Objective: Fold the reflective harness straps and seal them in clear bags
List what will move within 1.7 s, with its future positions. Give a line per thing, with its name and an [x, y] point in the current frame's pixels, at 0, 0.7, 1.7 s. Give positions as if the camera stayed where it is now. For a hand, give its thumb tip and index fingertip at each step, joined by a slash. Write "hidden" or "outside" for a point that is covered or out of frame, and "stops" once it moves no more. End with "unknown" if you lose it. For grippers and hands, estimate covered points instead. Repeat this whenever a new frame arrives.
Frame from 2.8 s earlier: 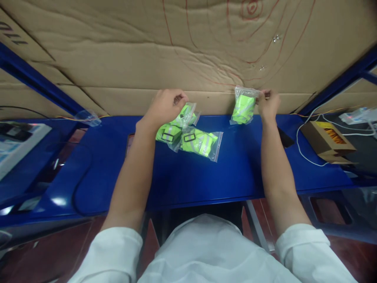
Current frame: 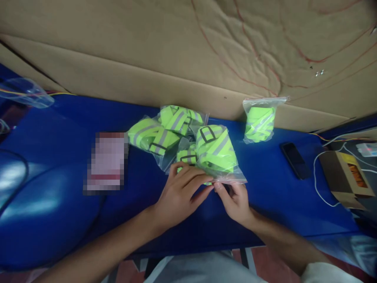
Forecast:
clear bag with neon reflective harness and black buckle: [217, 151] [227, 168] [218, 161]
left hand: [212, 185]/[215, 181] [221, 205]/[220, 204] [220, 196]/[216, 195]
right hand: [215, 186]/[212, 183] [217, 203]/[220, 196] [219, 196]/[216, 190]

